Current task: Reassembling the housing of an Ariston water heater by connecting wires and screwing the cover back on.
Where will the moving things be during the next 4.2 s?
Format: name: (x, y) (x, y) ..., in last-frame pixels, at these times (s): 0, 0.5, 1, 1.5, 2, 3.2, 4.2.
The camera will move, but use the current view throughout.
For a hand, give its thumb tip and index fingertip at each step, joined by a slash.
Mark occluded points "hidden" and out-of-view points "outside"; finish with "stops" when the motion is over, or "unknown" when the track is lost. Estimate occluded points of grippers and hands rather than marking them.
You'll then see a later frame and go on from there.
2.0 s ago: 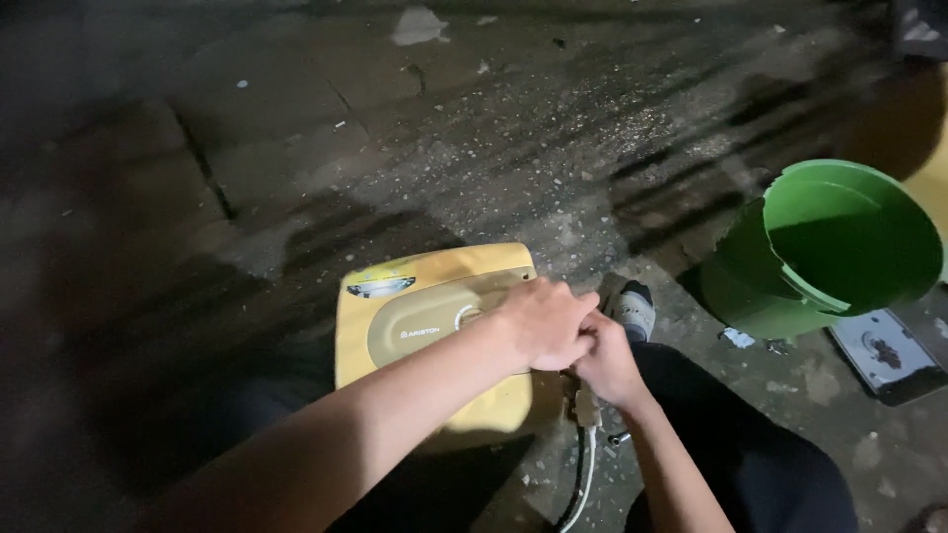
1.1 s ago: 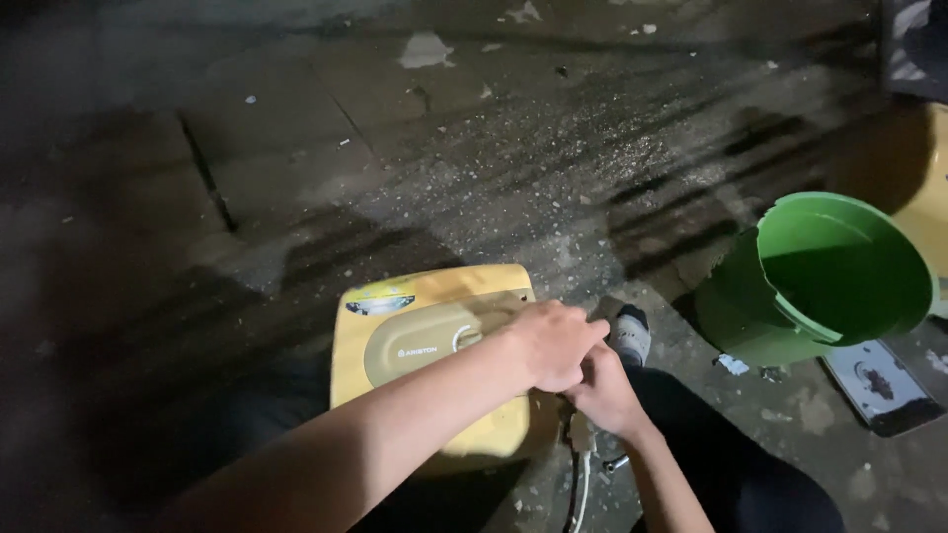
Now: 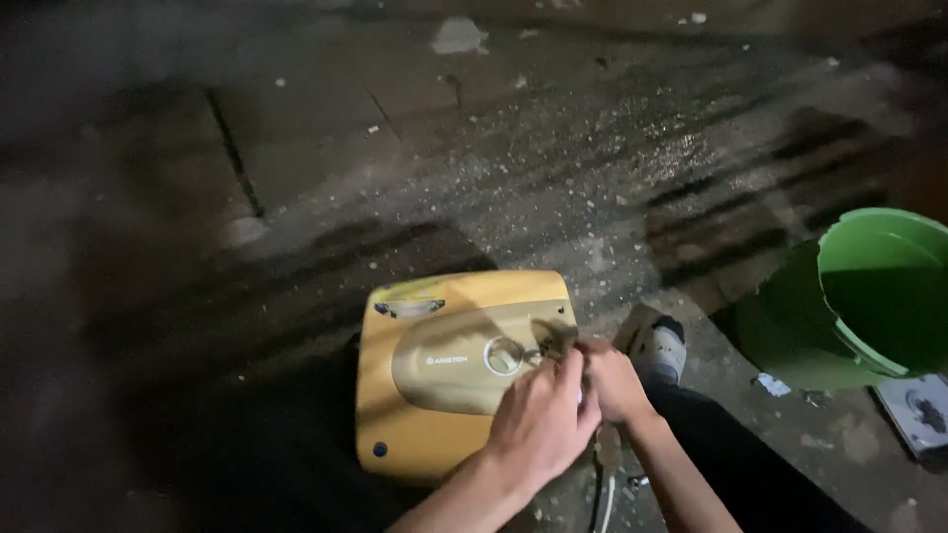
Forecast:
left hand: (589, 392)/(578, 369) (594, 361)/(594, 344) (595, 368)/(627, 349) (621, 378)/(616, 342) (631, 376)/(622, 356) (616, 356)/(601, 355) (620, 367)/(607, 378)
right hand: (571, 381)/(560, 358) (612, 399)/(616, 398) (601, 399)/(599, 394) (602, 404)/(607, 402) (601, 403)/(606, 403) (592, 386)/(600, 386) (595, 394)/(604, 400)

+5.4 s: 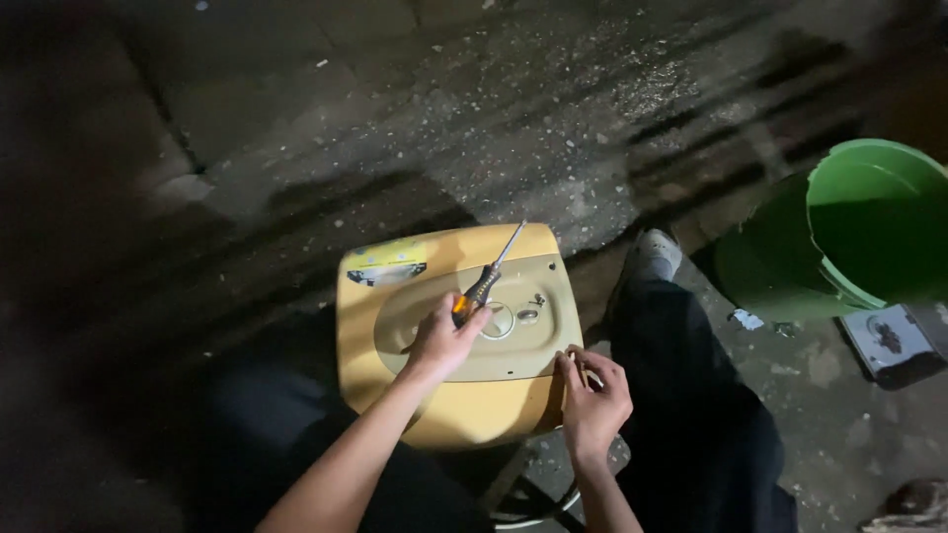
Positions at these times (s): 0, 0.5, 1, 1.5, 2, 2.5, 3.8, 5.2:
black and orange screwdriver: (478, 290) (481, 287) (482, 287) (485, 291) (488, 295) (492, 307) (450, 263) (545, 210)
small dark screw: (536, 301) (536, 301) (536, 301) (536, 301) (536, 301) hidden (535, 276) hidden
left hand: (488, 311)/(470, 312) (488, 305)/(473, 308) (491, 307)/(474, 308) (495, 312)/(476, 311) (496, 315)/(478, 311) (500, 326)/(482, 330) (446, 286)/(432, 277) (558, 215)/(541, 196)
right hand: (563, 359)/(574, 356) (567, 362)/(575, 345) (565, 352)/(577, 347) (573, 352)/(577, 348) (572, 355)/(580, 335) (540, 327)/(529, 312) (543, 274)/(548, 271) (552, 325)/(556, 290)

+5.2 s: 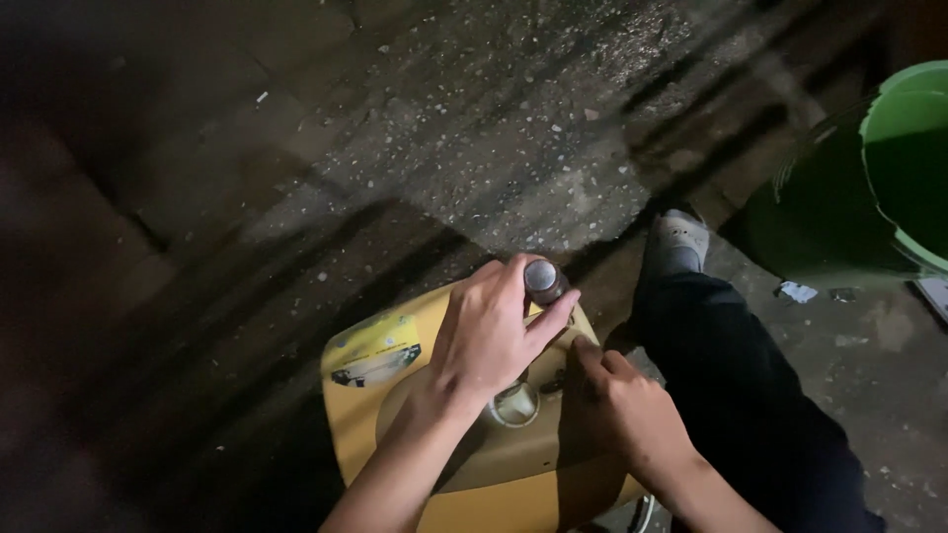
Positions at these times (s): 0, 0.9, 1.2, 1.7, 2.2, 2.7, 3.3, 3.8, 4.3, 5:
black and orange screwdriver: (551, 292) (584, 290) (616, 316) (595, 296) (603, 298) (610, 300) (600, 304) (609, 296) (618, 288) (619, 282)
left hand: (569, 296)/(543, 273) (612, 302)/(571, 274) (621, 345)/(624, 299) (602, 304)/(588, 277) (595, 323)/(601, 287) (607, 306)/(599, 295) (605, 314)/(597, 288) (602, 308)/(629, 274) (629, 316)/(631, 266) (609, 291)/(623, 259)
right hand: (583, 388)/(580, 344) (584, 345)/(574, 311) (587, 339)/(576, 319) (577, 338)/(580, 316) (597, 351)/(591, 331) (588, 340)/(591, 319) (587, 346)/(590, 316) (594, 336)/(584, 310) (593, 338)/(582, 318) (584, 324)/(576, 310)

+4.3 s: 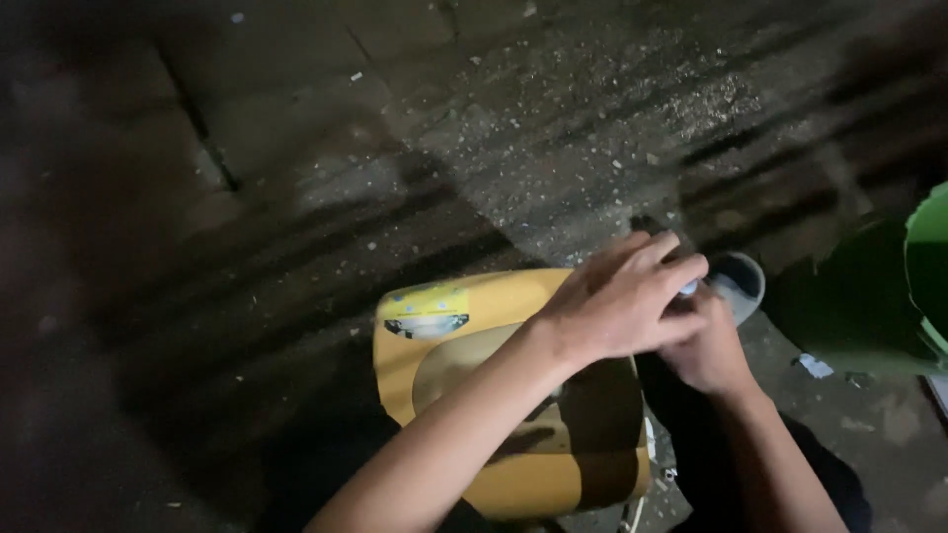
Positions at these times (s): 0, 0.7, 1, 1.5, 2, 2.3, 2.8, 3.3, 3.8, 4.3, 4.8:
black and orange screwdriver: (684, 290) (687, 285) (673, 284) (669, 288) (666, 291) (664, 293) (671, 279) (657, 297) (663, 281) (647, 273) (486, 197)
left hand: (695, 314)/(706, 270) (681, 289)/(703, 261) (677, 295)/(695, 258) (663, 286)/(701, 256) (662, 287)/(683, 253) (667, 311)/(677, 266) (668, 301)/(696, 241) (675, 317)/(673, 262) (664, 304)/(652, 267) (655, 290)/(671, 249) (501, 197)/(484, 175)
right hand: (647, 334)/(639, 315) (642, 320)/(635, 307) (641, 321)/(640, 303) (644, 324)/(642, 293) (633, 323)/(640, 298) (628, 336)/(642, 312) (643, 327)/(642, 313) (640, 337)/(640, 317) (643, 320)/(649, 305) (585, 368)/(580, 355) (617, 333)/(610, 317)

